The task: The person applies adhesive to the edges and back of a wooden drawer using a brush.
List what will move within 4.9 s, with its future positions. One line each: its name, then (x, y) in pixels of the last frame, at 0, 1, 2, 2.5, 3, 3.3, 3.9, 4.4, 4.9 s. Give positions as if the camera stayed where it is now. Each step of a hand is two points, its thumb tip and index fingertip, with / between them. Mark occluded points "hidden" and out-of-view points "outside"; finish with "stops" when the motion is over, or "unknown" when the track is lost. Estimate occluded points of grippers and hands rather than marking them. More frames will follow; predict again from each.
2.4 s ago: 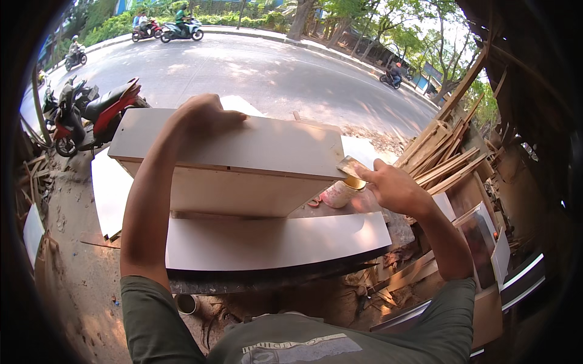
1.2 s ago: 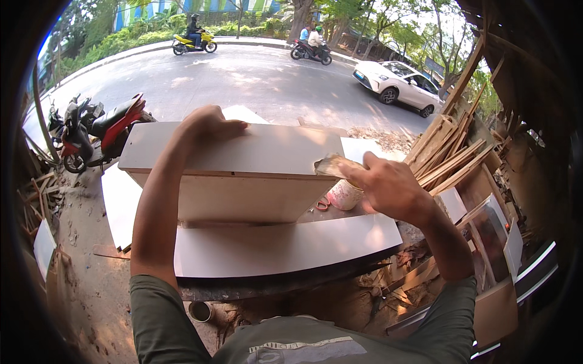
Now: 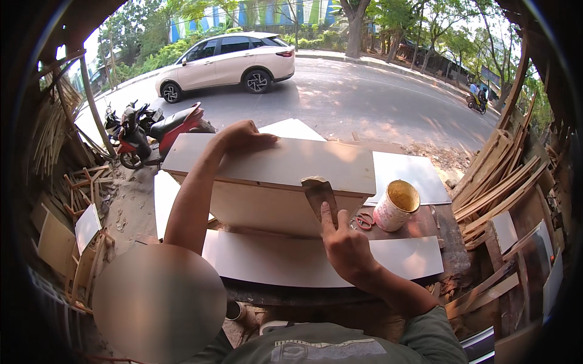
wooden drawer: (269, 187) (268, 177) (261, 175) (275, 182) (274, 183) (281, 181) (268, 177) (264, 179) (262, 176)
metal glue scraper: (321, 198) (335, 190) (280, 157) (288, 202) (298, 161) (374, 174) (254, 169) (257, 160) (238, 129)
left hand: (273, 140)/(251, 151) (284, 129)/(267, 138) (195, 172)/(197, 156) (204, 176)/(207, 163) (198, 176)/(198, 161) (203, 175)/(202, 160) (204, 177)/(207, 163) (203, 180)/(204, 164) (205, 181)/(205, 167)
right hand: (328, 236)/(328, 208) (359, 211)/(338, 186) (281, 174)/(287, 151) (289, 233)/(285, 202) (322, 164)/(297, 161) (398, 186)/(375, 173) (259, 201)/(257, 174) (281, 164)/(259, 159) (254, 129)/(238, 130)

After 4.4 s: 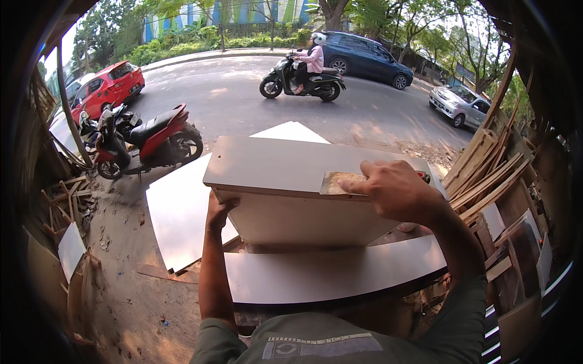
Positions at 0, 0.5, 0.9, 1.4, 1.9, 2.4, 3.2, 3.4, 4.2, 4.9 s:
wooden drawer: (312, 197) (310, 193) (309, 196) (305, 197) (306, 199) (306, 199) (303, 197) (303, 197) (293, 203) (287, 202)
metal glue scraper: (342, 184) (312, 145) (351, 148) (321, 157) (305, 160) (315, 153) (335, 165) (311, 174) (255, 178) (244, 170)
left hand: (236, 202)/(232, 182) (239, 204)/(233, 186) (243, 207)/(237, 185) (243, 211)/(238, 190) (244, 208)/(238, 188) (245, 211)/(240, 190) (244, 210)/(239, 192) (243, 209)/(239, 192) (249, 210)/(239, 184) (249, 209)/(234, 173)
right hand: (375, 189)/(343, 182) (336, 148)/(312, 147) (377, 142)/(351, 149) (349, 159)/(323, 161) (340, 159)/(311, 165) (339, 157)/(314, 154) (368, 163)/(342, 165) (351, 178)/(321, 174) (292, 178)/(263, 177) (273, 168)/(251, 169)

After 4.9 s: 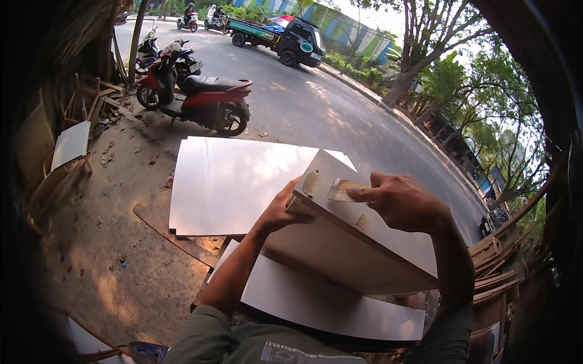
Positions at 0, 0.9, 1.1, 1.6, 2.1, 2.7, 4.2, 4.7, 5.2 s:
wooden drawer: (346, 232) (343, 235) (347, 232) (350, 230) (350, 229) (354, 230) (345, 230) (354, 230) (363, 236)
metal glue scraper: (344, 191) (333, 202) (341, 180) (351, 172) (359, 166) (354, 176) (330, 198) (385, 223) (414, 260)
left hand: (312, 222)/(307, 180) (315, 222)/(311, 178) (315, 221)/(312, 178) (314, 221)/(310, 177) (315, 218)/(311, 176) (314, 219)/(311, 180) (305, 217)/(304, 186) (302, 217)/(303, 195) (304, 213)/(305, 196)
right hand: (373, 203)/(351, 194) (352, 225)/(334, 205) (370, 199)/(348, 183) (374, 184)/(353, 173) (381, 181)/(364, 169) (384, 191)/(361, 181) (357, 215)/(342, 204) (410, 243)/(394, 231) (436, 277)/(420, 260)

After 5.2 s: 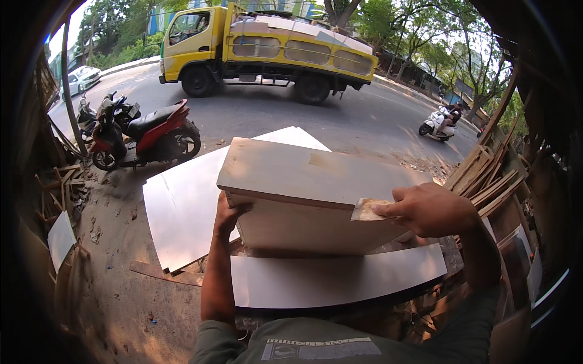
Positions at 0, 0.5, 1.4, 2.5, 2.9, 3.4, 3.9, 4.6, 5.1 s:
wooden drawer: (319, 203) (319, 204) (308, 203) (316, 191) (323, 187) (320, 190) (312, 193) (321, 185) (318, 187)
metal glue scraper: (370, 210) (398, 199) (364, 192) (448, 228) (423, 178) (429, 182) (433, 194) (441, 218) (425, 210)
left hand: (249, 206)/(245, 190) (237, 202)/(232, 180) (228, 201)/(220, 180) (216, 186)/(215, 170) (225, 185)/(219, 166) (226, 186)/(217, 168) (219, 188)/(212, 171) (228, 175)/(220, 162) (220, 191)/(210, 175)
right hand: (405, 219)/(377, 208) (397, 232)/(403, 199) (392, 203)/(366, 196) (447, 243)/(449, 223) (430, 195)/(427, 178) (439, 192)/(429, 176) (446, 213)/(436, 198) (449, 232)/(443, 219) (433, 220)/(433, 220)

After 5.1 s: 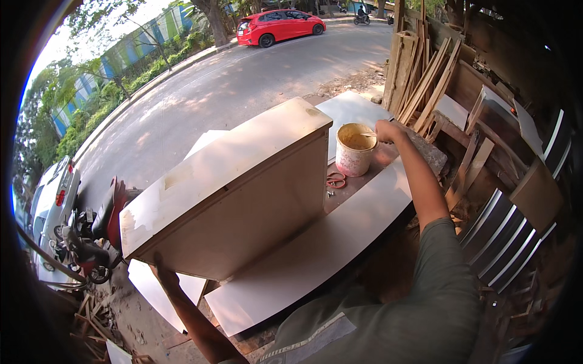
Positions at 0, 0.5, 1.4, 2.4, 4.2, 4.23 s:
wooden drawer: (237, 187) (242, 198) (182, 228) (217, 285) (239, 281) (240, 281)
left hand: (156, 254)/(147, 242) (152, 259)/(146, 246) (98, 322)/(92, 305) (146, 344)/(144, 331) (194, 320)/(196, 309) (193, 320)/(195, 309)
right hand: (381, 140)/(382, 139) (319, 165)/(317, 151) (273, 171)/(270, 162) (281, 208)/(267, 215) (283, 221)/(277, 224) (284, 222)/(278, 226)

